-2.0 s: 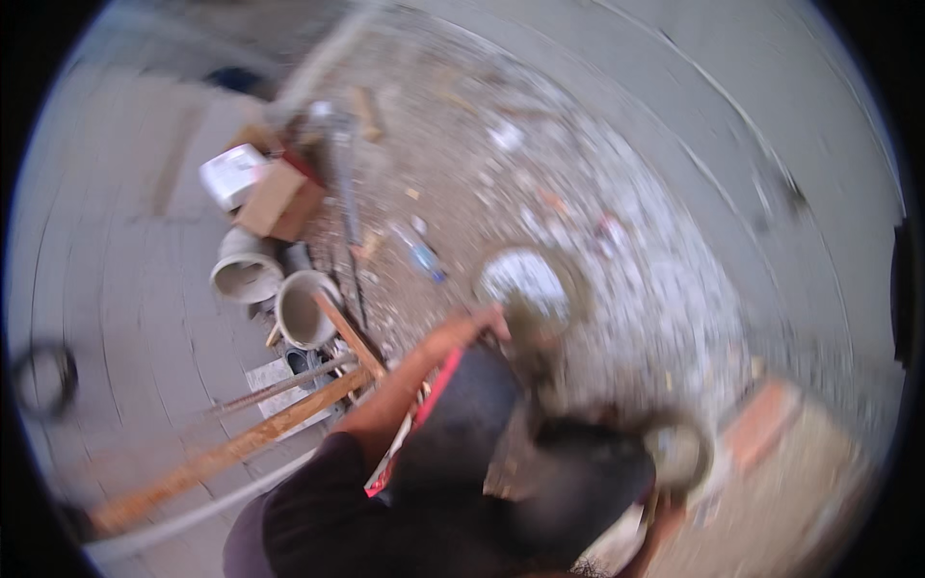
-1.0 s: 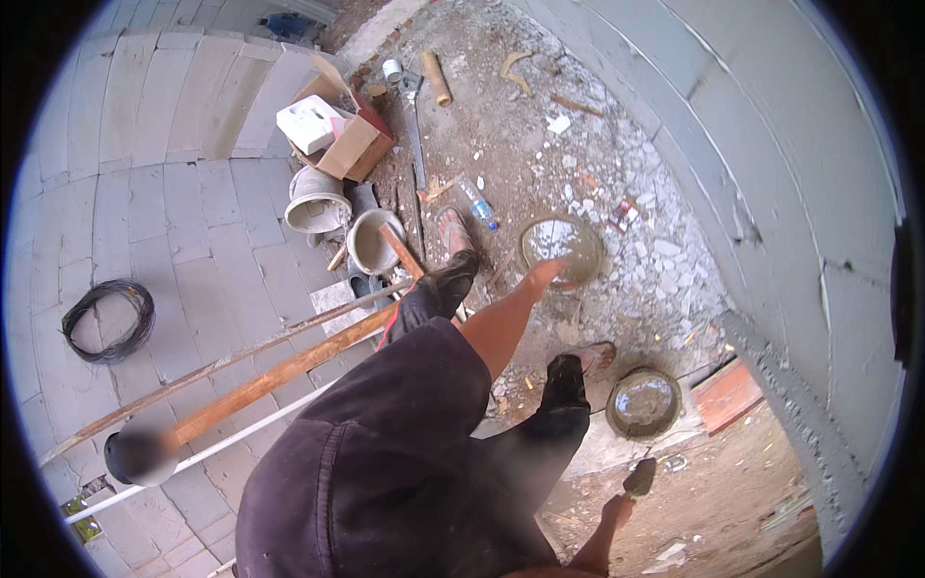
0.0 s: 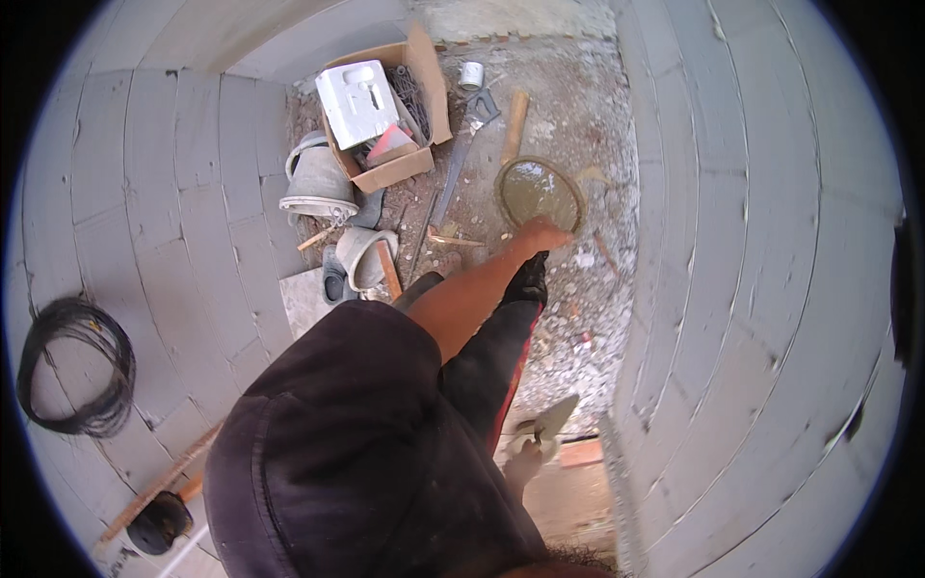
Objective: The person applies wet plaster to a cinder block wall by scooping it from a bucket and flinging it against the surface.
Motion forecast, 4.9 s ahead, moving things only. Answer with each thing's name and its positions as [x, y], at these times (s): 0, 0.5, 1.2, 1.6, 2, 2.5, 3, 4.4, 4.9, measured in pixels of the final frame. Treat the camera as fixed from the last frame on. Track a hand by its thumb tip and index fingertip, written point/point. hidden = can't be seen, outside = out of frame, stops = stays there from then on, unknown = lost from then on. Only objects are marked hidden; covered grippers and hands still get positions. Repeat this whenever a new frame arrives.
orange bucket of wet plaster: [538, 199] [555, 142] stops
pointed trowel: [552, 420] [655, 277] [503, 109] [454, 182] [443, 165] [362, 70] [446, 70] hidden hidden
open cardboard box with foam and supplies: [380, 113] [380, 113] [390, 118] [389, 118] [387, 107] [331, 133] [340, 120] [348, 113] [348, 113]
white mug: [471, 75] [471, 75] [471, 75] [471, 75] [471, 75] [471, 75] [471, 75] [473, 85] [452, 80]
small wood scrap: [455, 240] [455, 240] [455, 240] [455, 240] [455, 240] [455, 240] [455, 240] [424, 188] hidden
left hand: [571, 238]/[553, 237] [573, 166]/[565, 162] [324, 121]/[315, 130] [320, 107]/[310, 119] [327, 123]/[319, 130] [314, 177]/[315, 186] [292, 165]/[298, 176] [425, 200]/[418, 197] [348, 135]/[334, 131]
right hand: [529, 437]/[526, 446] [645, 306]/[643, 317] [503, 137]/[500, 143] [453, 160]/[441, 165] [443, 138]/[432, 141] [372, 84]/[369, 83] [471, 81]/[485, 82] [468, 88]/[475, 61] [459, 68]/[455, 56]

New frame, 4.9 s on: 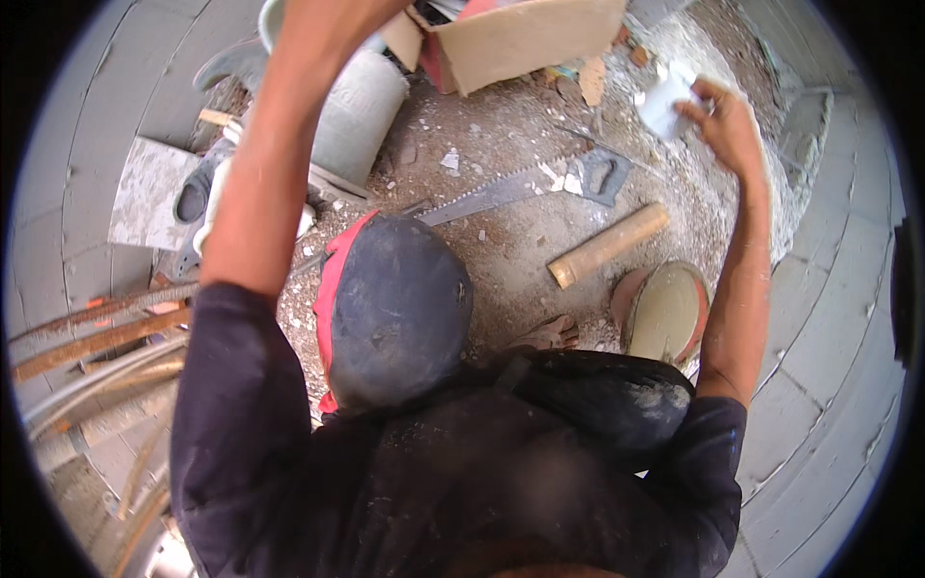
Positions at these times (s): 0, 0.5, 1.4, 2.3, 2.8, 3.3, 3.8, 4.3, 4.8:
orange bucket of wet plaster: [662, 311] [662, 311] [662, 311] [662, 311] [662, 311] [658, 308] [650, 296] [627, 241] [645, 250]
pointed trowel: hidden hidden hidden [677, 381] [662, 356] [710, 331] [681, 354] [677, 244] [683, 286]
white mug: [668, 105] outside stops
hand saw with grey handle: [520, 188] [496, 193] [516, 184] outside outside stops
left hand: outside [476, 198]/[471, 185] [459, 210]/[457, 207] outside [671, 34]/[664, 13] [648, 233]/[623, 242] [640, 216]/[619, 234] [601, 161]/[583, 183] [617, 180]/[597, 203]
right hand: [681, 103]/[687, 87] outside [691, 77]/[692, 61] [706, 355]/[713, 349] [651, 362]/[667, 358] [689, 388]/[698, 381] [655, 400]/[666, 402] [685, 287]/[686, 287] [673, 347]/[683, 342]

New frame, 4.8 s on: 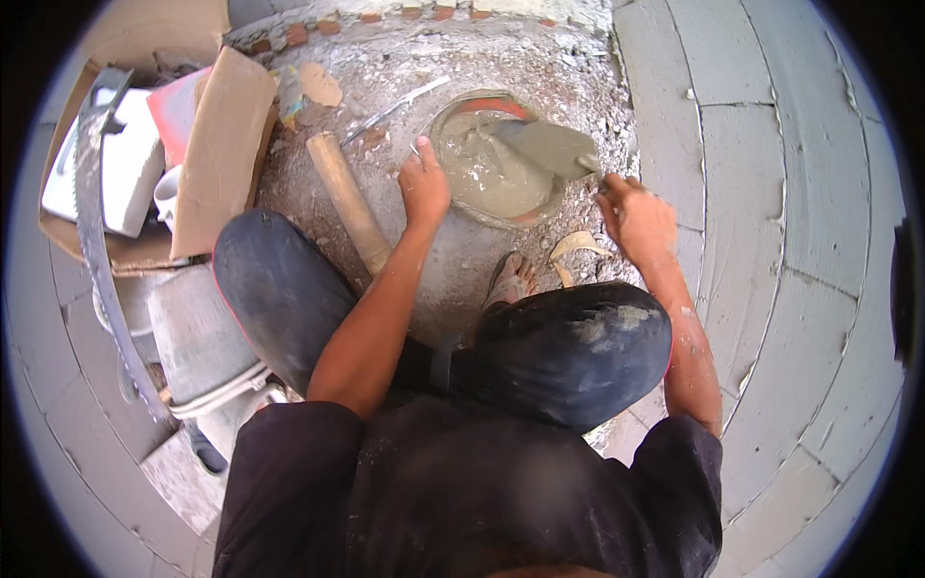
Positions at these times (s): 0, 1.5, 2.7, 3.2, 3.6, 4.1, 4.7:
orange bucket of wet plaster: [494, 159] [478, 160] [491, 164] [485, 164] [460, 162] [487, 170] [492, 165]
pointed trowel: [554, 149] [534, 134] [551, 174] [534, 163] [512, 65] [609, 123] [542, 165]
left hand: [422, 134]/[432, 158] [389, 131]/[395, 146] [427, 106]/[406, 130] [409, 104]/[393, 130] [366, 117]/[376, 143] [417, 113]/[392, 132] [422, 106]/[404, 132]
right hand: [596, 199]/[601, 185] [570, 184]/[586, 181] [567, 183]/[576, 181] [567, 209]/[586, 207] [596, 132]/[591, 124] [659, 188]/[668, 180] [579, 211]/[590, 207]

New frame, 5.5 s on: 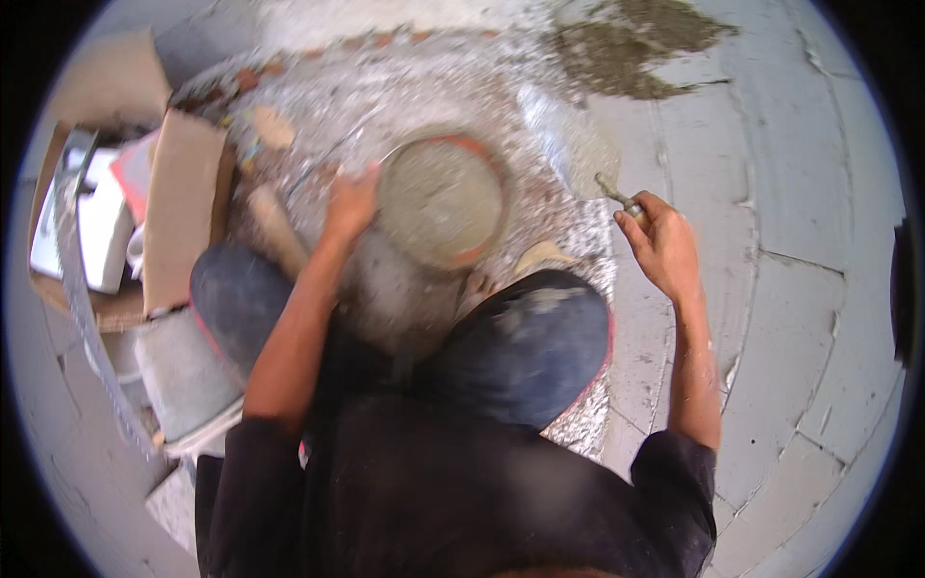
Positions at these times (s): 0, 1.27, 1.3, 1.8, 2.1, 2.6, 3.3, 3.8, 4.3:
orange bucket of wet plaster: [442, 199] [466, 196] [474, 198] [447, 209] [428, 207] [453, 201] [456, 209] [431, 209] [446, 200]
pointed trowel: [572, 147] [676, 110] [743, 135] [506, 199] [489, 208] [409, 76] [544, 180] [483, 200] [571, 121]
left hand: [372, 166]/[368, 188] [373, 164]/[373, 181] [382, 164]/[381, 183] [404, 163]/[398, 193] [382, 164]/[379, 186] [362, 168]/[366, 183] [399, 165]/[392, 195] [377, 164]/[377, 189] [359, 167]/[359, 182]
right hand: [626, 207]/[641, 201] [718, 179]/[714, 182] [750, 176]/[750, 184] [539, 232]/[546, 223] [530, 261]/[542, 250] [516, 120]/[537, 107] [587, 222]/[597, 214] [528, 246]/[546, 240] [651, 185]/[642, 194]

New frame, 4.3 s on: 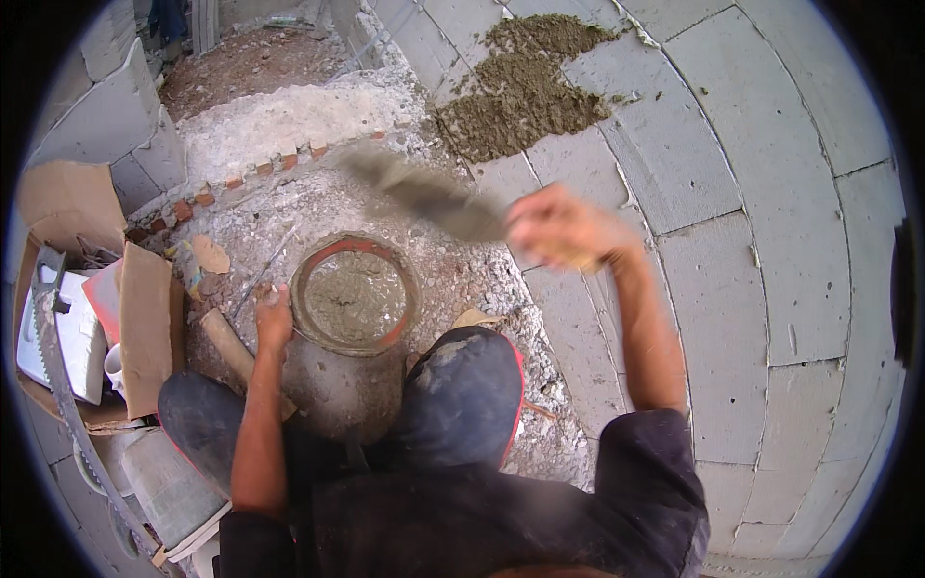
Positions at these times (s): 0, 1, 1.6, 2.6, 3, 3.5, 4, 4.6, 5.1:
orange bucket of wet plaster: [354, 296] [368, 298] [352, 296] [369, 299] [355, 295] [346, 292] [346, 292] [378, 298] [356, 361]
pointed trowel: [434, 199] [390, 301] [366, 269] [421, 309] [397, 292] [323, 316] [544, 212] [392, 304] [387, 325]
left hand: [285, 284]/[289, 298] [310, 280]/[317, 300] [280, 283]/[289, 301] [314, 284]/[316, 295] [290, 284]/[294, 298] [180, 242]/[194, 250] [293, 273]/[289, 288] [322, 281]/[322, 291] [294, 375]/[306, 378]
right hand: [513, 227]/[512, 237] [442, 335]/[448, 323] [418, 295]/[430, 284] [429, 311]/[432, 299] [441, 321]/[457, 311] [424, 343]/[425, 334] [585, 281]/[600, 275] [436, 344]/[444, 330] [441, 340]/[451, 326]

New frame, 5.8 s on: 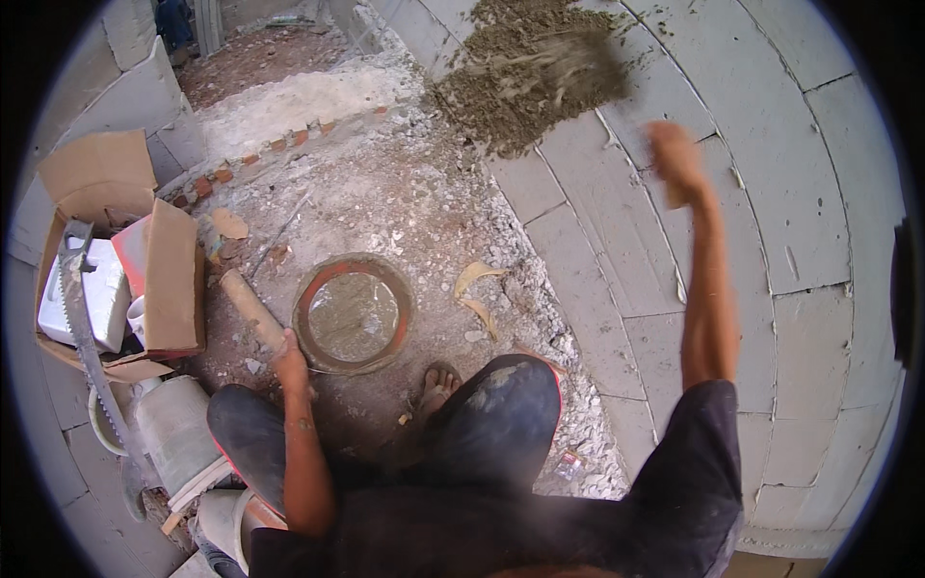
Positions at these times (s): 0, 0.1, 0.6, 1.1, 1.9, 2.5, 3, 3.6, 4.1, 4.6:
orange bucket of wet plaster: [353, 314] [337, 317] [362, 311] [351, 308] [358, 308] [355, 294] [351, 290] [335, 302] [350, 299] [348, 301]
pointed trowel: [614, 79] [737, 58] [396, 274] [385, 284] [736, 16] [399, 298] [380, 267] [448, 216] [415, 242] [373, 291]
left hand: [286, 330]/[294, 335] [276, 333]/[287, 338] [304, 316]/[319, 323] [291, 316]/[304, 322] [293, 310]/[303, 318] [299, 299]/[310, 309] [288, 288]/[296, 297] [260, 308]/[275, 317] [288, 303]/[299, 318] [291, 304]/[299, 315]
right hand: [649, 136]/[649, 144] [735, 112]/[729, 127] [442, 290]/[440, 274] [439, 307]/[450, 296] [738, 61]/[735, 78] [413, 295]/[418, 289] [426, 286]/[442, 275] [504, 228]/[502, 237] [469, 260]/[474, 249] [430, 313]/[438, 300]

